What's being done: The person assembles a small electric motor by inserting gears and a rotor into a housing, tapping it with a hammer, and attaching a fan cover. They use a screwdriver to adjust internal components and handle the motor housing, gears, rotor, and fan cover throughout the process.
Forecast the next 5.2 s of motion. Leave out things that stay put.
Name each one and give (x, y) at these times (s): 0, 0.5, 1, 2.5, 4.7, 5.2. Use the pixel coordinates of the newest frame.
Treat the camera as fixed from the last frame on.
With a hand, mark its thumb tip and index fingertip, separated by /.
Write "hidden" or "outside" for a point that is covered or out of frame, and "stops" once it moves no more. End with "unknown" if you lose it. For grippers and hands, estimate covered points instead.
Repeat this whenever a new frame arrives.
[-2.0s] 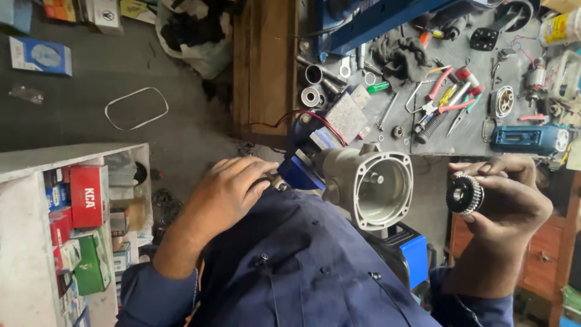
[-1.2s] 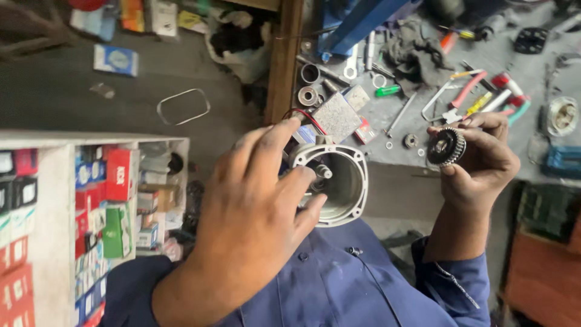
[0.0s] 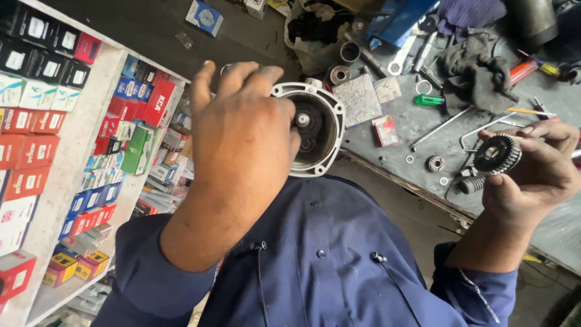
large dark toothed gear: (497, 154) (501, 160) (488, 144) (460, 139) hidden (423, 121)
left hand: (293, 133)/(284, 118) (297, 133)/(288, 119) (297, 129)/(288, 113) (306, 122)/(294, 107) (318, 136)/(327, 116) (345, 200)/(356, 189)
right hand: (493, 174)/(517, 139) (495, 176)/(514, 149) (485, 161)/(502, 131) (444, 139)/(458, 123) (417, 160)/(436, 139) (355, 199)/(364, 176)

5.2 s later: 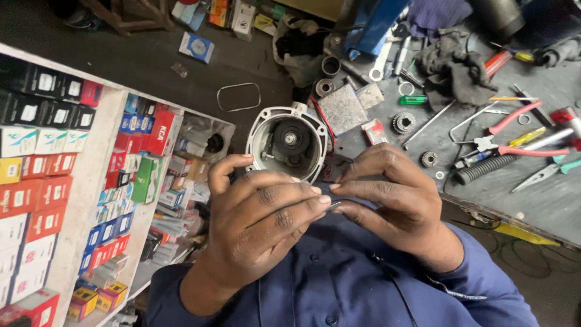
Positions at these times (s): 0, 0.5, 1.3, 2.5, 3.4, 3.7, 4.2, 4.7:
thin metal pin: (333, 206) (319, 199) hidden hidden hidden hidden hidden hidden
left hand: (321, 213)/(327, 200) (307, 208)/(302, 203) (285, 158)/(275, 138) (287, 133)/(282, 132) (288, 134)/(282, 139) (290, 141)/(284, 139) (297, 144)/(284, 142) (297, 148)/(284, 144)
right hand: (334, 210)/(338, 185) (330, 197)/(326, 181) (303, 189)/(310, 95) (304, 186)/(312, 99) stops

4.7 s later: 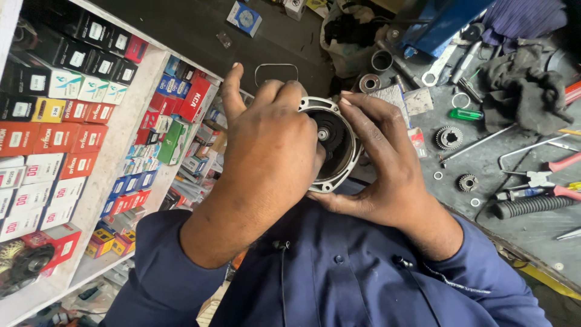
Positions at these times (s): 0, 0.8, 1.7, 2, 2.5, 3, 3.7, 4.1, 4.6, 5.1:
large dark toothed gear: (448, 137) (448, 137) (448, 137) (448, 137) (448, 137) (435, 140) (245, 124) (236, 130) (259, 139) (274, 123)
left hand: (315, 149)/(302, 142) (310, 141)/(307, 136) (274, 119)/(271, 74) (316, 132)/(387, 110) (320, 134)/(341, 128) (200, 109)/(240, 71) (201, 121)/(201, 95) (221, 154)/(249, 114) (242, 139)/(278, 118) (255, 127)/(288, 104)
right hand: (315, 192)/(342, 104) (316, 190)/(368, 108) (373, 195)/(375, 179) (381, 205)/(384, 190) (445, 161)/(467, 147) (425, 137)/(438, 128) (249, 153)/(246, 100) (232, 156)/(201, 132) (248, 162)/(257, 127) (255, 143)/(263, 86)

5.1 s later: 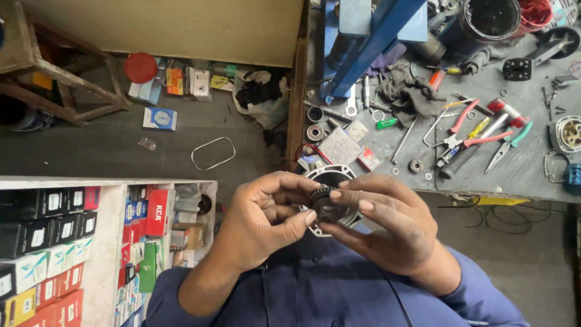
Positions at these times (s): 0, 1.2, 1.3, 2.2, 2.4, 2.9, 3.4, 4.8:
large dark toothed gear: (328, 204) hidden hidden (342, 188) (338, 187) (336, 167) (340, 176) (334, 178)
left hand: (312, 214)/(317, 185) (284, 203)/(278, 182) (287, 204)/(282, 181) (311, 205)/(311, 198) (313, 206)/(311, 198) (312, 203)/(287, 179) (333, 171)/(311, 130) (298, 205)/(294, 177)
right hand: (318, 224)/(358, 193) (346, 190)/(310, 181) (346, 187)/(309, 176) (366, 184)/(337, 174) (368, 182)/(336, 175) (368, 178)/(351, 159) (388, 211)/(360, 167) (355, 180)/(350, 167)

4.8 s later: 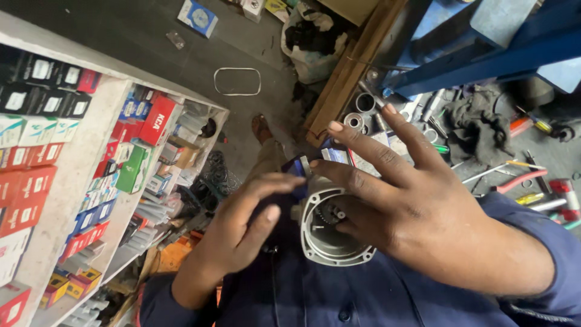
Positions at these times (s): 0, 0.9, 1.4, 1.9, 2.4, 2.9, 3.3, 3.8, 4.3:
large dark toothed gear: (331, 213) (327, 235) (325, 237) (322, 236) (323, 233) (322, 236) (317, 241) (321, 248) (303, 258)
left hand: (278, 216)/(287, 185) (300, 221)/(290, 219) (294, 211)/(287, 204) (291, 220)/(293, 214) (299, 233)/(296, 211) (297, 225)/(294, 213) (293, 220)/(290, 215) (293, 210)/(291, 202) (307, 224)/(292, 212)
right hand: (354, 228)/(356, 211) (345, 236)/(347, 215) (343, 238)/(346, 216) (339, 236)/(346, 213) (340, 237)/(343, 214) (340, 233)/(340, 212) (337, 234)/(335, 216) (348, 246)/(339, 220) (361, 209)/(349, 190)

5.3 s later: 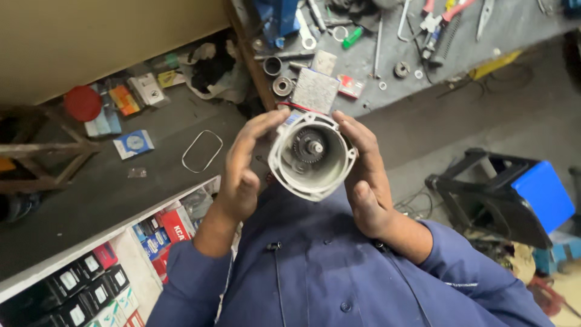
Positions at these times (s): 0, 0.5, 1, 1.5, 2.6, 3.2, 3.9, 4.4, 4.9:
small steel gear: (401, 70) (401, 70) (401, 70) (403, 61) hidden hidden hidden (398, 222) hidden
left hand: (254, 180)/(279, 113) (188, 205)/(231, 196) (308, 218)/(265, 137) (313, 190)/(285, 95) (306, 153)/(288, 113) (302, 147)/(287, 115) (273, 162)/(273, 138) (352, 211)/(382, 206) (331, 160)/(337, 137)
right hand: (359, 186)/(344, 123) (407, 193)/(400, 147) (395, 81)/(410, 64) (391, 58)/(410, 31) (340, 159)/(332, 129) (343, 157)/(338, 124) (366, 166)/(321, 139) (404, 226)/(360, 173) (345, 192)/(345, 84)

